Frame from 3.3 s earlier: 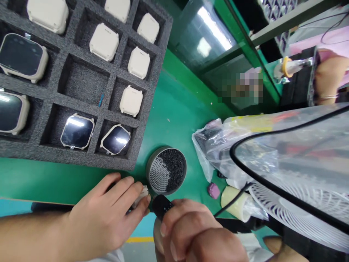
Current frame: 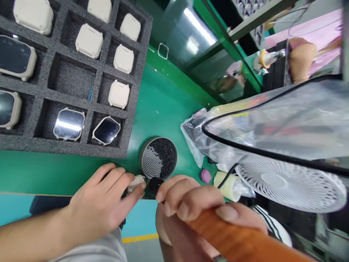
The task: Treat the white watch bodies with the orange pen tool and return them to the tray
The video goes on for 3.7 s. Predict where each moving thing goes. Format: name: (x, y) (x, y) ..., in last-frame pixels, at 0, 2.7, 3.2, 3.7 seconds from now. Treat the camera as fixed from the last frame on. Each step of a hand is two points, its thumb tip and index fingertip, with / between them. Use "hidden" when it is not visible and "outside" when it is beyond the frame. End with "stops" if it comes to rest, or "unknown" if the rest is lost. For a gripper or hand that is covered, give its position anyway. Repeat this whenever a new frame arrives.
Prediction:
orange pen tool: (224, 234) (243, 256) (256, 258) (267, 260)
white watch body: (135, 185) (132, 187) (65, 79) hidden
left hand: (135, 193)/(144, 184) (136, 197)/(141, 186) (66, 62)/(71, 71) (122, 97)/(107, 88)
right hand: outside/(234, 225) outside/(252, 233) unknown

